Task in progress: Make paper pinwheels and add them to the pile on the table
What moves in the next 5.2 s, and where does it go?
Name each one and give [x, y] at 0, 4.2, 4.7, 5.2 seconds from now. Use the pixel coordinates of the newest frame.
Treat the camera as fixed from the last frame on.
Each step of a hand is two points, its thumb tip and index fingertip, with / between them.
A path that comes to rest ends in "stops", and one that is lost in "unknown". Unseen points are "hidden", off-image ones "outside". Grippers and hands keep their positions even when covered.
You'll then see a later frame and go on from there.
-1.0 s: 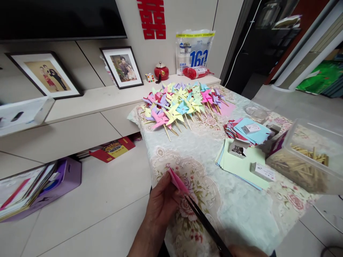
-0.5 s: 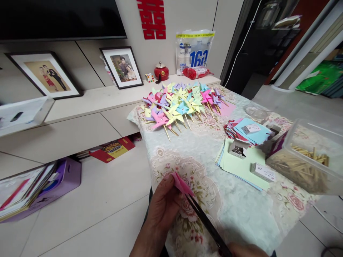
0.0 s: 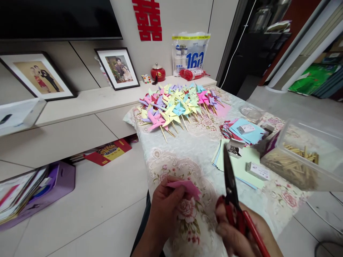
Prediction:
pink paper square: [185, 187] [171, 185] [174, 187] [200, 148]
left hand: [187, 185]/[184, 186] [171, 181]/[167, 175] [172, 181]/[169, 176] [200, 143]/[194, 140]

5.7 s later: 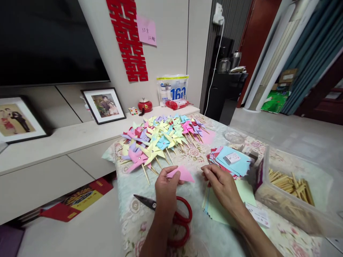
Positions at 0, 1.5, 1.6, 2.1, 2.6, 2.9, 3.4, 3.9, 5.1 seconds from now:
pink paper square: [182, 174] [190, 175] [187, 174] [186, 174] [185, 174] [188, 174] [192, 176] [191, 179] [194, 177]
left hand: [180, 171]/[176, 168] [192, 179]/[188, 171] [190, 179]/[185, 172] [189, 180]/[184, 168] [189, 179]/[184, 170] [187, 180]/[183, 169] [188, 181]/[186, 172] [187, 174]/[187, 174] [188, 174]/[187, 169]
right hand: [203, 170]/[201, 175] [199, 169]/[192, 175] [197, 172]/[190, 172] [192, 178]/[189, 171] [191, 178]/[187, 173] [196, 172]/[192, 183] [195, 178]/[192, 175] [193, 182]/[192, 175] [198, 174]/[198, 166]

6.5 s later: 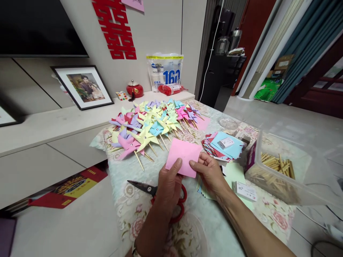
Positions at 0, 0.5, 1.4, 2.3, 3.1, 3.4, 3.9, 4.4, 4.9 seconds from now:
pink paper square: [184, 157] [182, 156] [178, 157] [183, 155] [184, 153] [175, 157] [175, 157] [176, 156] [180, 156]
left hand: [183, 158]/[182, 151] [185, 159]/[182, 154] [181, 158]/[177, 152] [182, 158]/[178, 157] [186, 159]/[187, 153] [180, 159]/[178, 156] [178, 159]/[174, 155] [179, 159]/[176, 155] [182, 162]/[181, 162]
right hand: [189, 162]/[188, 154] [187, 164]/[187, 155] [185, 168]/[188, 159] [190, 161]/[191, 161] [186, 167]/[182, 159] [183, 172]/[180, 161] [185, 167]/[181, 166] [184, 170]/[178, 171] [187, 166]/[186, 171]

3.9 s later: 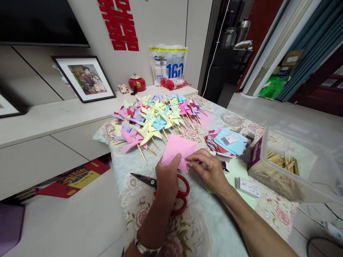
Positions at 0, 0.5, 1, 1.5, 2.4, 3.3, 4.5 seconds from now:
pink paper square: [179, 151] [180, 151] [184, 151] [185, 152] [185, 152] [194, 165] [187, 158]
left hand: [182, 154]/[177, 149] [183, 154]/[179, 150] [185, 156]/[185, 157] [189, 158]/[191, 158] unknown
right hand: [189, 162]/[185, 160] [188, 164]/[182, 165] [191, 161]/[190, 165] [192, 160]/[193, 164] [192, 160]/[193, 163] [196, 164]/[192, 149] [197, 157]/[197, 141]

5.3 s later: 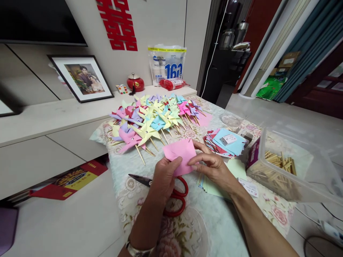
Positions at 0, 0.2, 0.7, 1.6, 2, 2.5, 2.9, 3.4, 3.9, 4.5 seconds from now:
left hand: [185, 156]/[184, 152] [188, 158]/[186, 154] [190, 159]/[188, 155] [192, 159]/[189, 156] [191, 160]/[188, 157] [191, 160]/[188, 158] stops
right hand: [191, 166]/[188, 165] [190, 165]/[190, 169] [192, 163]/[194, 168] stops

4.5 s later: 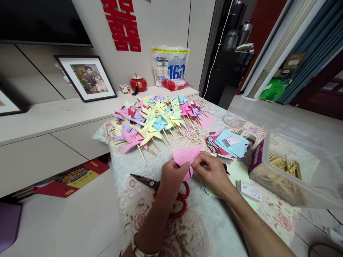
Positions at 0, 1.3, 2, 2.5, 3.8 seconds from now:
pink paper square: [187, 158] [195, 166] [202, 156] [197, 159] [182, 159]
left hand: [191, 162]/[190, 161] [190, 172]/[193, 173] [196, 148]/[193, 149] [199, 159]/[195, 158] [186, 158]/[184, 156]
right hand: [195, 164]/[196, 169] [197, 172]/[188, 153] [202, 159]/[201, 145] [198, 161]/[197, 148] [195, 167]/[189, 167]

